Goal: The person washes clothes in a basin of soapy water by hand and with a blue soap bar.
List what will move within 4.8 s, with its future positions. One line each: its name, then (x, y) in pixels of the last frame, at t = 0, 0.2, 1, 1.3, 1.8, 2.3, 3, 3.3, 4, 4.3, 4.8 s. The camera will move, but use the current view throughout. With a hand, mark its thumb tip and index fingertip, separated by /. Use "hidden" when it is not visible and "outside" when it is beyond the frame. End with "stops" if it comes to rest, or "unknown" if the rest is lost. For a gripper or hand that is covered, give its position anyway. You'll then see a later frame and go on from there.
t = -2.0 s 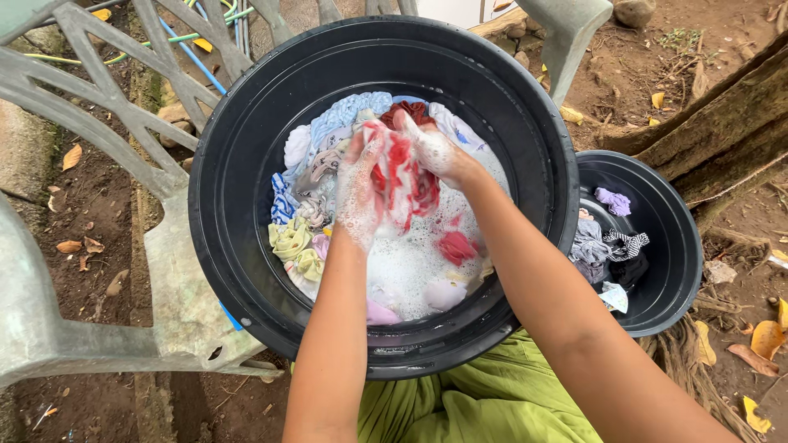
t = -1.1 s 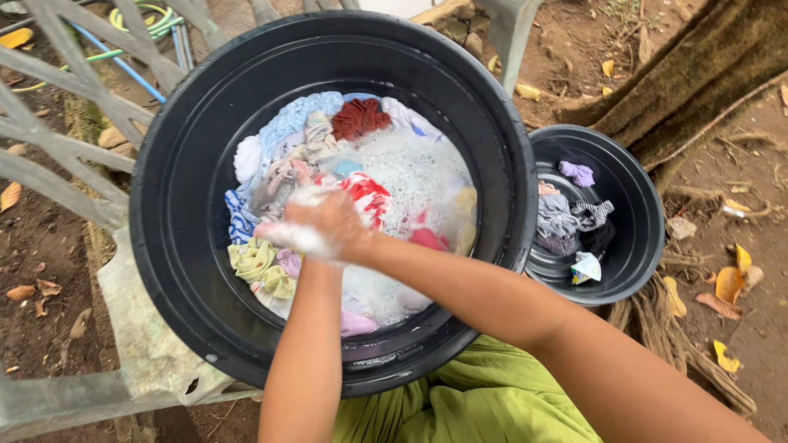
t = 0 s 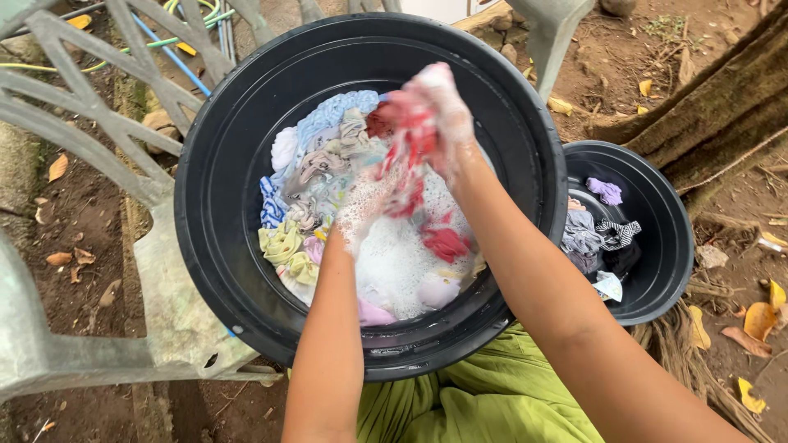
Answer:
red soapy garment: (412, 141) (396, 167) (386, 173) (376, 174) (388, 184) (390, 195) (402, 134) (379, 172) (395, 177) (376, 175) (419, 136)
left hand: (403, 163)/(410, 172) (373, 140)/(396, 143) (337, 137)/(372, 129) (296, 130)/(354, 120) (349, 148)/(377, 145) (380, 158)/(394, 159) (404, 176)/(390, 180) (362, 145)/(384, 139) (380, 145)/(399, 153) (337, 136)/(366, 131) (396, 158)/(391, 151)
right hand: (422, 79)/(409, 90) (379, 112)/(378, 126) (379, 118)/(375, 136) (377, 153)/(368, 149) (382, 114)/(377, 106) (389, 136)/(392, 115) (420, 80)/(394, 84) (357, 137)/(361, 126) (374, 108)/(384, 111) (393, 123)/(395, 156) (475, 55)/(437, 66)

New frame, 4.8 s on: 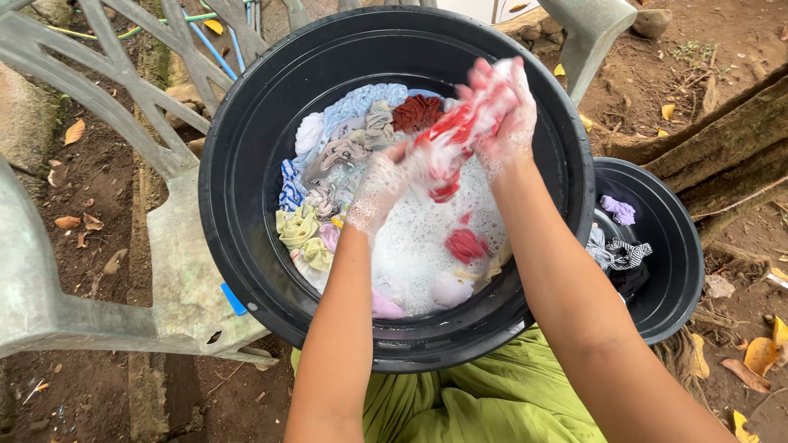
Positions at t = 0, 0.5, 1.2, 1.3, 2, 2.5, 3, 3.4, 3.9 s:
red soapy garment: (456, 133) (399, 173) (412, 182) (415, 150) (389, 175) (427, 173) (399, 146) (385, 166) (397, 149)
left hand: (429, 152)/(424, 145) (375, 154)/(406, 151) (382, 115)/(393, 122) (404, 125)/(408, 137) (365, 134)/(396, 124) (441, 169)/(436, 173) (353, 119)/(381, 129) (355, 143)/(389, 132) (357, 115)/(393, 110)
right hand: (524, 58)/(484, 65) (374, 168)/(379, 143) (397, 162)/(402, 159) (402, 119)/(402, 121) (362, 164)/(370, 142) (436, 84)/(420, 104) (411, 125)/(399, 107) (343, 208)/(354, 187) (415, 121)/(419, 117)

